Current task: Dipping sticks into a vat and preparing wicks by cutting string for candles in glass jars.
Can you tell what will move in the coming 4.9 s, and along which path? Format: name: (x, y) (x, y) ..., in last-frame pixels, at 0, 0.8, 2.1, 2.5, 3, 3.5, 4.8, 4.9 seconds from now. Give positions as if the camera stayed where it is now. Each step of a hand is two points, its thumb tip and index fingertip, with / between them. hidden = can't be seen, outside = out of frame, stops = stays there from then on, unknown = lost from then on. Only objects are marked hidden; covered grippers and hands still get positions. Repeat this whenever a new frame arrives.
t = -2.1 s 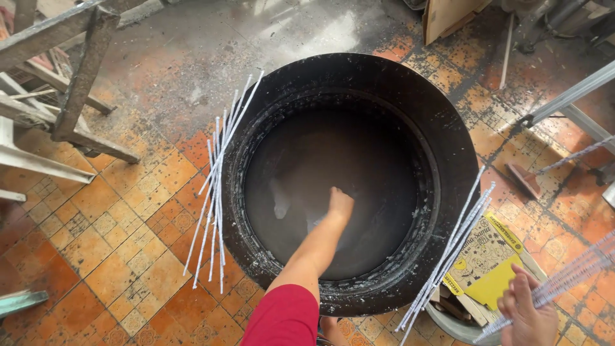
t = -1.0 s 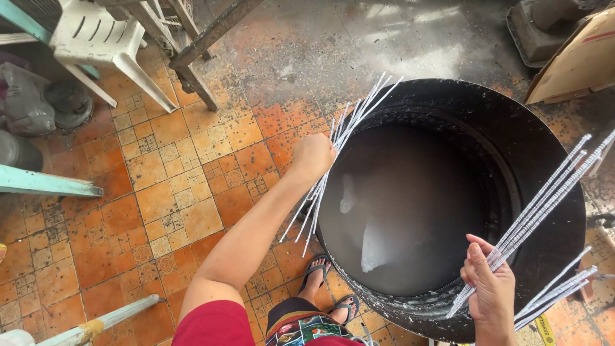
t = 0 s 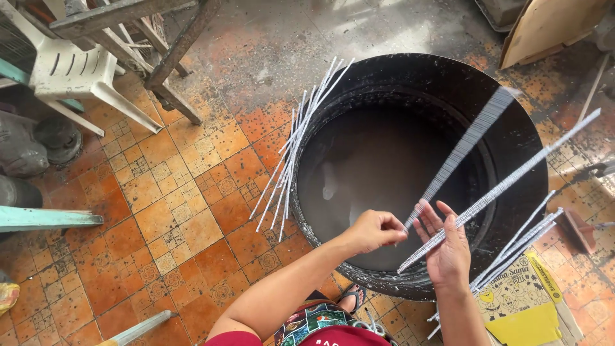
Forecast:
bunch of white wick sticks: (498, 190) (547, 242) (597, 206) (608, 217) (608, 212) (606, 200) outside outside
white wick stick: (459, 157) (397, 201) (461, 226) (462, 233) (460, 231) (453, 227) (444, 224) (442, 221)
left hand: (406, 236)/(404, 234) (381, 209)/(386, 212) (357, 198)/(352, 197) (378, 199)/(372, 199) (382, 204)/(380, 203) (384, 210)/(390, 193) (417, 226)/(420, 229) (425, 224)/(428, 227)
right hand: (452, 215)/(439, 205) (504, 281)/(484, 271) (499, 226)/(498, 237) (514, 230)/(512, 242) (509, 227)/(507, 239) (501, 222)/(501, 235) (555, 321)/(556, 315) (552, 315)/(553, 309)

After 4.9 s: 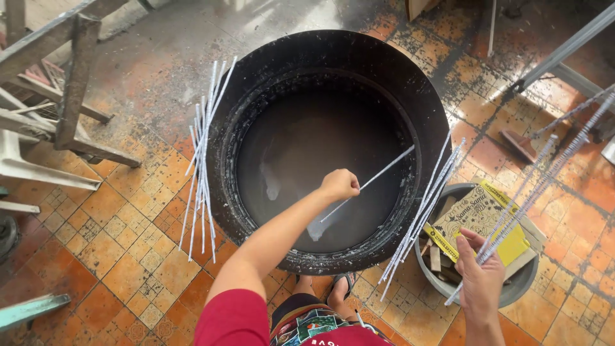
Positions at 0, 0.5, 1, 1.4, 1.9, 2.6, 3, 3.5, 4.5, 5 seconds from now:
bunch of white wick sticks: (524, 207) (449, 180) (360, 174) (350, 173) (344, 166) (453, 186) (477, 195) (402, 106) (449, 132) (465, 149)
white wick stick: (367, 184) (297, 188) (193, 180) (195, 178) hidden hidden hidden hidden hidden hidden
white wick stick: hidden hidden hidden hidden hidden (336, 161) (359, 183) (371, 167) (363, 178) (378, 167)
left hand: (353, 191)/(357, 193) (290, 204)/(291, 204) (193, 207)/(198, 216) (197, 205)/(196, 214) (315, 264)/(317, 256) (326, 192)/(325, 197) (340, 200)/(345, 202) (371, 167)/(366, 163) (307, 183)/(305, 182) (323, 181)/(320, 179)
right hand: (460, 238)/(461, 232) (400, 235)/(397, 227) (334, 238)/(334, 228) (340, 228)/(332, 224) (321, 213)/(315, 203) (413, 212)/(401, 199) (449, 215)/(427, 211) (364, 166)/(369, 162) (394, 167)/(397, 176) (412, 165)/(414, 163)

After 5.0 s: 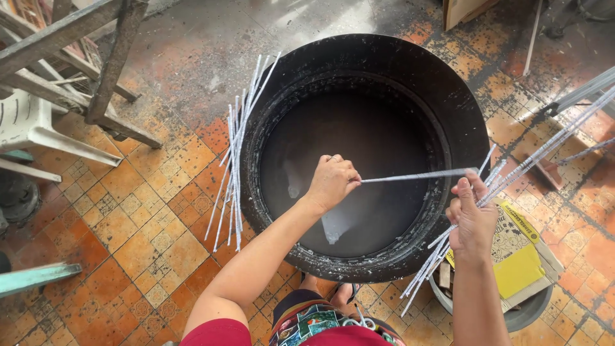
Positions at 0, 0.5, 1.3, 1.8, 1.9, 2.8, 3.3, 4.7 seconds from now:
bunch of white wick sticks: (524, 168) (551, 233) (441, 191) (410, 164) (405, 162) hidden hidden hidden
white wick stick: (418, 176) (349, 169) (231, 156) (230, 160) hidden hidden hidden hidden
white wick stick: hidden hidden hidden hidden hidden (334, 145) (364, 154) (405, 182)
white wick stick: hidden hidden hidden hidden hidden (436, 205) (503, 201) (504, 132)
left hand: (359, 183)/(355, 182) (362, 205)/(364, 202) (233, 191)/(234, 196) (226, 185)/(225, 194) (238, 188)/(234, 196) (348, 227)/(345, 228) (356, 194)/(355, 194) (334, 178)/(321, 183)
right hand: (463, 178)/(464, 177) (507, 226)/(498, 220) (403, 206)/(396, 200) (387, 212)/(375, 202) (383, 213)/(373, 205) (414, 215)/(395, 200) (467, 236)/(441, 226) (443, 167)/(444, 169)

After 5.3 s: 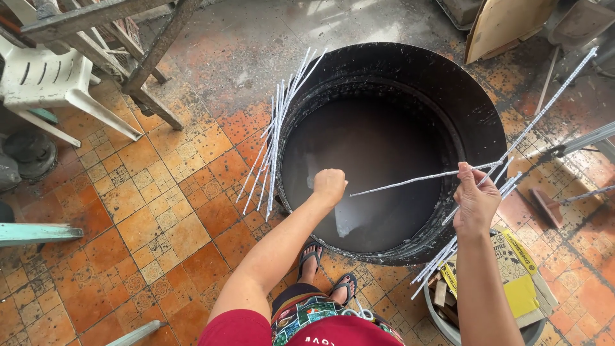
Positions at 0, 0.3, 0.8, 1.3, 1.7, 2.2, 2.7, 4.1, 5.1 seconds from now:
white wick stick: (425, 178) (425, 177) (423, 176) (437, 172) (447, 170) (366, 178) (403, 197) hidden hidden
white wick stick: (521, 136) (518, 135) (509, 133) (517, 129) (530, 130) (598, 204) (587, 256) (540, 191) (403, 175)
left hand: (344, 183)/(337, 184) (332, 188)/(334, 189) (350, 185)/(344, 181) (381, 186)/(381, 180) (383, 186)/(381, 183) (364, 184)/(365, 179) (402, 197)/(401, 198) (443, 239)/(446, 238) (390, 180)/(393, 171)
right hand: (463, 164)/(463, 170) (462, 162)/(462, 167) (455, 162)/(456, 167) (460, 158)/(461, 164) (472, 158)/(474, 162) (536, 221)/(536, 216) (536, 263)/(535, 259) (496, 210)/(476, 196) (460, 194)/(462, 184)

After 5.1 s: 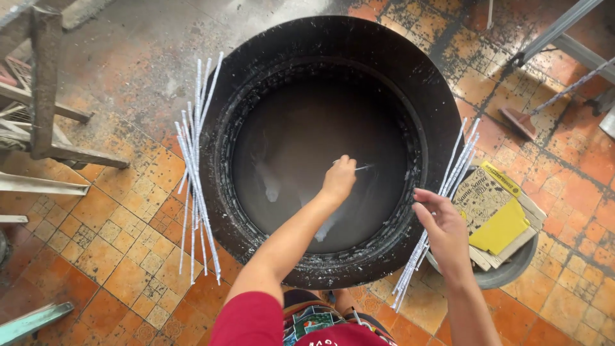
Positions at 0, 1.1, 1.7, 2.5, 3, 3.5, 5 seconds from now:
white wick stick: (361, 168) (383, 190) (367, 165) (360, 188) (424, 219) (437, 232) hidden
left hand: (350, 178)/(350, 167) (304, 192)/(302, 196) (310, 187)/(309, 186) (346, 203)/(345, 201) (413, 238)/(411, 232) (430, 239)/(429, 242) (301, 221)/(322, 217)
right hand: (416, 206)/(416, 191) (413, 179)/(408, 181) (430, 181)/(439, 168) (488, 249)/(491, 239) (491, 263)/(491, 250) (510, 272)/(510, 260) (331, 250)/(317, 234)

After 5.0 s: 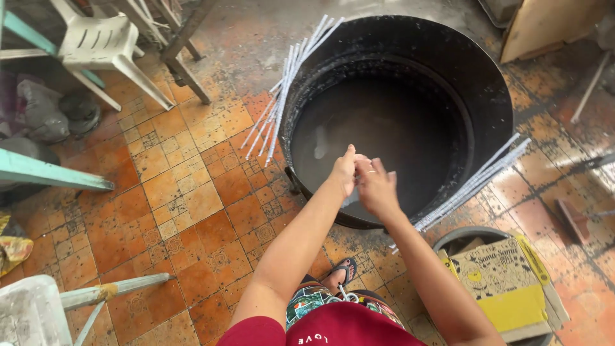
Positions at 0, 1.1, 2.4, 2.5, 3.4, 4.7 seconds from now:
left hand: (350, 148)/(366, 157) (351, 166)/(337, 150) (372, 170)/(342, 154) (354, 158)/(342, 154) outside outside
right hand: (364, 180)/(358, 164) (390, 160)/(396, 146) (386, 142)/(398, 154) (383, 151)/(381, 131) outside/(206, 330) outside

